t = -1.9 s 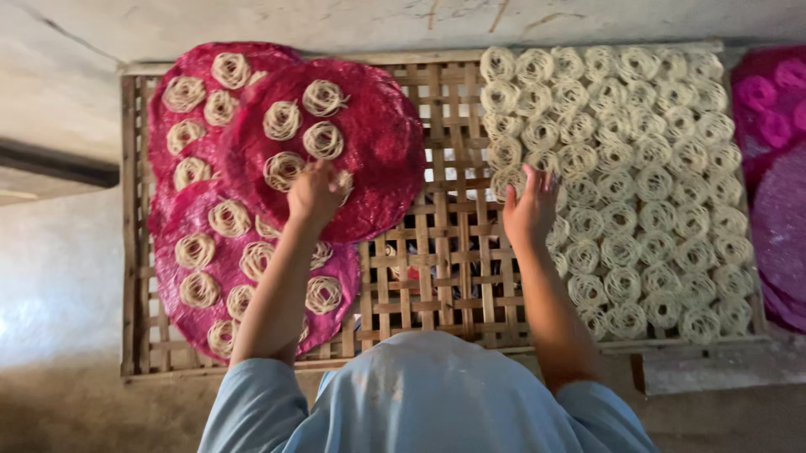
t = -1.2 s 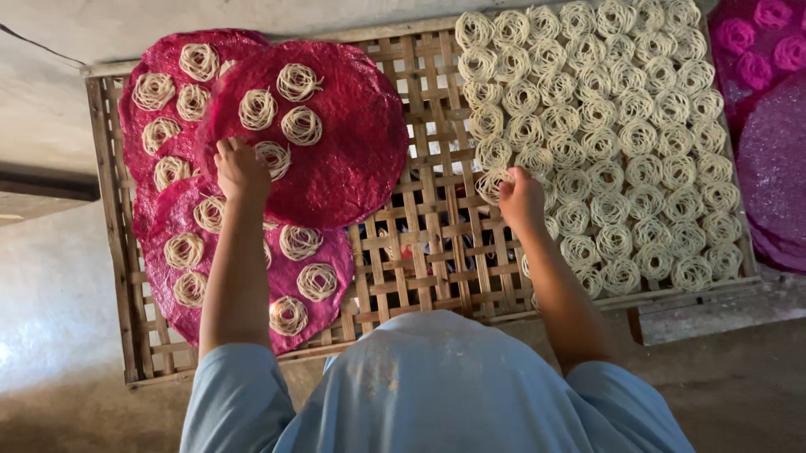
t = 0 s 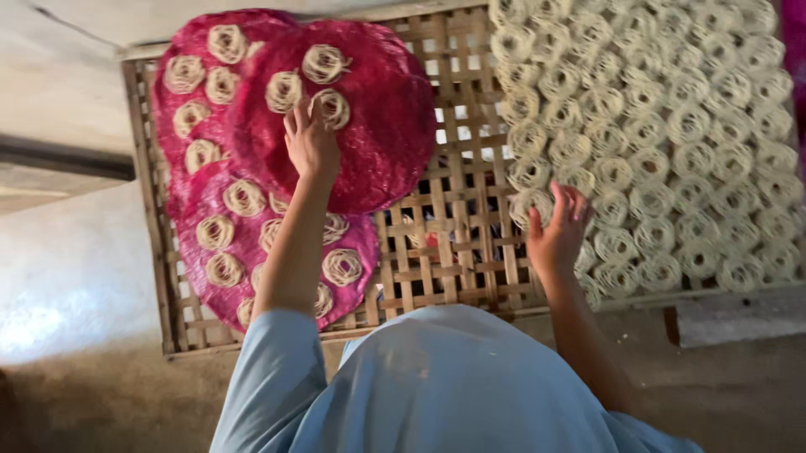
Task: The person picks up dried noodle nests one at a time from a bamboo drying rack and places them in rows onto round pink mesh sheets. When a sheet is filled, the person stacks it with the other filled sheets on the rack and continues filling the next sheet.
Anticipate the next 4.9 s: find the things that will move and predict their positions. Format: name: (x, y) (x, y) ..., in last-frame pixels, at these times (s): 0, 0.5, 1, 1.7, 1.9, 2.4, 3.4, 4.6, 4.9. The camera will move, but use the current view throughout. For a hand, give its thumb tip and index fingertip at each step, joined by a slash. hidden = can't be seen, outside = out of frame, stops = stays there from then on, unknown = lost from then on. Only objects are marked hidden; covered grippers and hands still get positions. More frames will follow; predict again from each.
dried noodle nest: (330, 109) (354, 115) (516, 245) (530, 243) stops
dried noodle nest: (285, 92) (285, 92) (285, 92) (286, 92) (290, 90) (489, 269) (537, 279) stops
dried noodle nest: (324, 63) (324, 63) (324, 63) (324, 63) (324, 63) (324, 63) (330, 58) (410, 177) (471, 212)
left hand: (329, 123)/(317, 94) (366, 110)/(354, 116) (310, 90)/(280, 60) (293, 73)/(271, 65) (293, 73)/(285, 77) (413, 198)/(419, 184) (333, 41)/(325, 45) (409, 181)/(407, 179) (462, 220)/(462, 198)
right hand: (530, 210)/(550, 186) (446, 206)/(441, 194) (517, 246)/(523, 235) (510, 242)/(519, 223) (467, 225)/(468, 210) (502, 278)/(497, 275) (546, 277)/(552, 264) (551, 282)/(565, 271) (486, 201)/(482, 206)

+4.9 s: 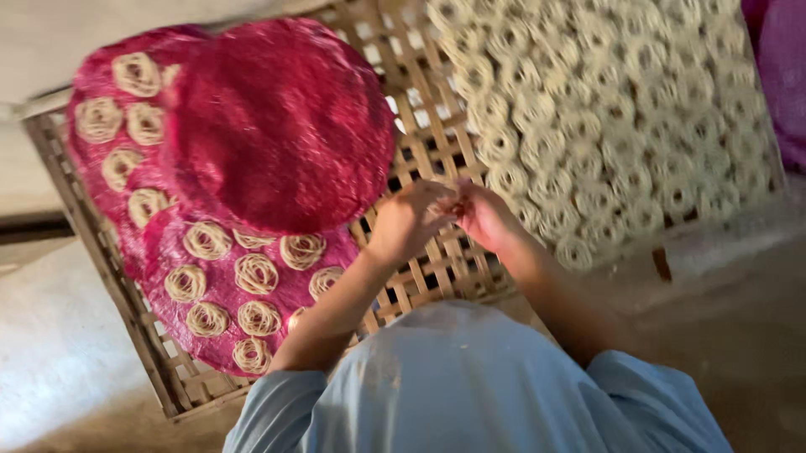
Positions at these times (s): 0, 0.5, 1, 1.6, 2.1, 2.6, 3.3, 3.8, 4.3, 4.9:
dark red round mesh sheet: (280, 126) (280, 126) (284, 139) (287, 138) (286, 137) (284, 129) (298, 176) (298, 178) outside outside
bright pink round mesh sheet: hidden hidden hidden hidden hidden hidden hidden hidden (262, 190) (246, 189)
dried noodle nest: (448, 201) outside outside stops
left hand: (441, 215)/(436, 193) (245, 208)/(211, 196) (218, 208)/(189, 204) (205, 203)/(205, 200) (201, 200)/(204, 197) (173, 210)/(177, 199) (209, 225)/(223, 203) (208, 246)/(219, 228) (151, 233)/(161, 243) (196, 236)/(178, 236)
right hand: (461, 186)/(458, 192) outside outside outside outside (293, 87)/(291, 85) (234, 224)/(228, 226) (255, 200)/(256, 198) outside outside

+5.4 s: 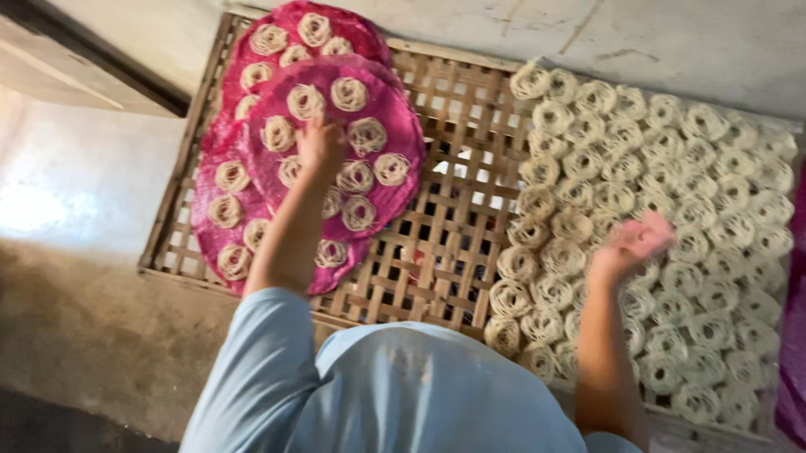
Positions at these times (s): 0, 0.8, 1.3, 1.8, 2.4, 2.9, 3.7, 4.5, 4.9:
dried noodle nest: (366, 136) (412, 147) (518, 112) stops
dried noodle nest: (349, 94) (349, 94) (357, 99) (393, 102) (515, 142) stops
dried noodle nest: (392, 169) (392, 169) (392, 169) (392, 169) (397, 178) (455, 190) (506, 171) stops
dried noodle nest: (355, 176) (355, 176) (355, 176) (355, 176) (355, 176) (355, 176) (403, 211) (381, 212) (511, 204)
left hand: (345, 134)/(341, 120) (420, 154)/(408, 135) (350, 96)/(340, 79) (392, 111)/(385, 97) (392, 175)/(389, 156) (408, 185)/(409, 178) (392, 208)/(401, 182) (356, 214)/(356, 203) (361, 217)/(363, 202)
right hand: (637, 228)/(658, 219) (416, 137)/(410, 143) (521, 102)/(528, 88) (458, 112)/(457, 114) (519, 139)/(529, 125) (460, 185)/(459, 190) (437, 201)/(429, 205) (394, 213)/(402, 209) (506, 193)/(512, 187)

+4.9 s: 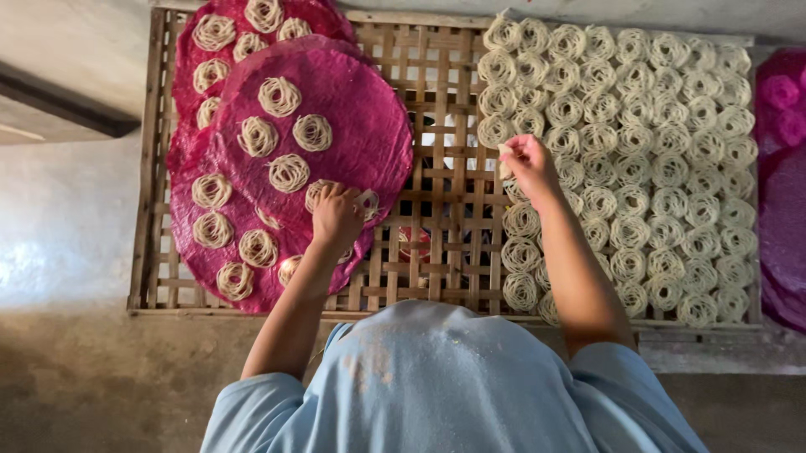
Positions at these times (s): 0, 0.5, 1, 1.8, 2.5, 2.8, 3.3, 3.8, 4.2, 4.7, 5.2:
bright pink round mesh sheet: (315, 136) (315, 136) (315, 136) (315, 136) (315, 136) (315, 136) (315, 136) (315, 136) (315, 136) (315, 136) (335, 147)
dried noodle nest: (364, 204) (369, 209) (474, 207) (498, 191) (498, 191) hidden hidden hidden hidden hidden hidden
dried noodle nest: (322, 196) (322, 196) (322, 196) (332, 197) (487, 220) stops
dried noodle nest: (288, 172) (288, 172) (288, 172) (288, 172) (298, 176) (298, 175) (311, 180) (467, 243) (488, 249) stops
dried noodle nest: (257, 136) (257, 136) (257, 136) (257, 136) (257, 136) (257, 136) (257, 136) (274, 151) (287, 161) (384, 243) (489, 277)
left hand: (359, 206)/(357, 190) (372, 214)/(367, 204) (386, 210)/(377, 184) (321, 192)/(311, 191) (307, 190)/(284, 168) (296, 181)/(276, 170) (314, 185)/(306, 176) (278, 166)/(261, 138) (278, 144)/(270, 139) (317, 235)/(308, 208) (268, 145)/(250, 127)
right hand: (500, 154)/(504, 146) (502, 162)/(511, 138) (471, 198)/(466, 191) (438, 212)/(438, 197) (487, 225)/(491, 204) (479, 226)/(489, 200) (355, 222)/(354, 209) (464, 238)/(473, 228) (481, 251)/(500, 233) (394, 244)/(396, 232) (490, 277)/(505, 266)

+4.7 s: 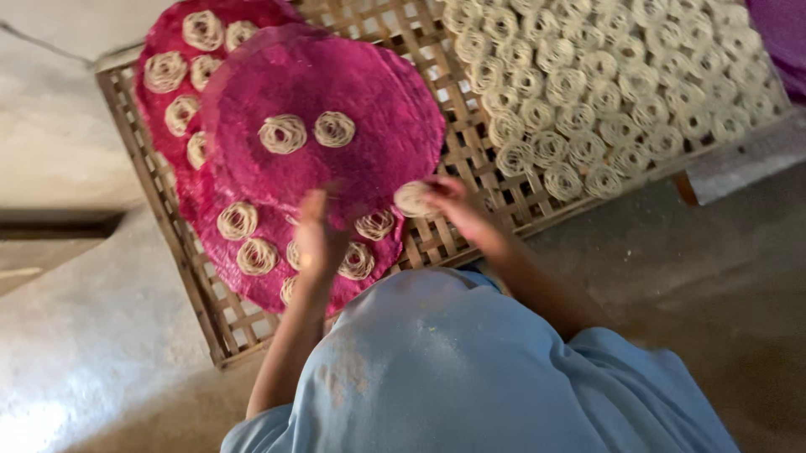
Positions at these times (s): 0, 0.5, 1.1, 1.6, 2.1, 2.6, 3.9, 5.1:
bright pink round mesh sheet: (330, 132) (330, 129) (368, 146) (306, 176) (315, 177) (323, 148) (300, 155) outside
pale pink translucent mesh sheet: hidden hidden (298, 103) (298, 103) (298, 103) (298, 103) (265, 101) outside
dried noodle nest: (416, 199) (529, 182) (531, 183) (531, 183) hidden hidden hidden hidden
dried noodle nest: (334, 128) (334, 128) (369, 132) (558, 200) (542, 210) hidden hidden hidden
dried noodle nest: (282, 133) (282, 133) (303, 158) (317, 175) (317, 177) hidden outside outside
left hand: (358, 211)/(339, 188) (268, 155)/(243, 145) (336, 167)/(332, 163) (234, 195)/(219, 192) (255, 203)/(247, 206) (307, 178)/(317, 169) (203, 157)/(194, 159) (300, 243)/(290, 239)
right hand: (426, 195)/(422, 185) (529, 182)/(540, 164) (379, 145)/(376, 133) (558, 197)/(557, 192) (544, 205)/(561, 185) (367, 148)/(359, 147) (324, 87)/(328, 63) outside

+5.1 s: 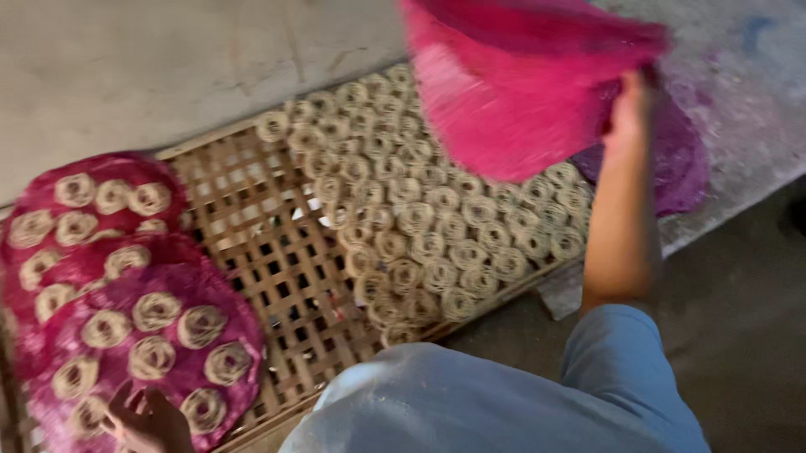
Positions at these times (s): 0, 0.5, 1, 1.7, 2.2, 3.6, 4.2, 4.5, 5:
bright pink round mesh sheet: (529, 82) (623, 128) (639, 134) hidden hidden hidden hidden hidden hidden
pale pink translucent mesh sheet: (529, 69) (628, 120) (636, 127) hidden hidden hidden hidden hidden hidden
dried noodle nest: (201, 326) (201, 326) (201, 326) (156, 308) (167, 304) (271, 152) stops
dried noodle nest: (156, 311) (156, 311) (156, 311) (156, 311) (156, 311) (124, 320) (285, 185) (289, 173) (280, 176)
dried noodle nest: (227, 362) (227, 362) (227, 362) (227, 362) (227, 362) (227, 362) (227, 362) (227, 362) (211, 318)
left hand: (146, 394)/(131, 391) (169, 357)/(158, 352) (182, 349)/(166, 344) (177, 314)/(158, 300) (151, 297)/(130, 299) (122, 316)/(105, 319) (190, 329)/(163, 307) (198, 338)/(186, 327) (216, 324)/(205, 322)
right hand: (618, 64)/(621, 47) (641, 164)/(656, 164) (667, 175)/(702, 182) (457, 191)/(460, 172) (226, 295)/(220, 292) (270, 146)/(265, 123) (278, 175)/(278, 174) (284, 165)/(281, 148) (253, 310)/(251, 308)

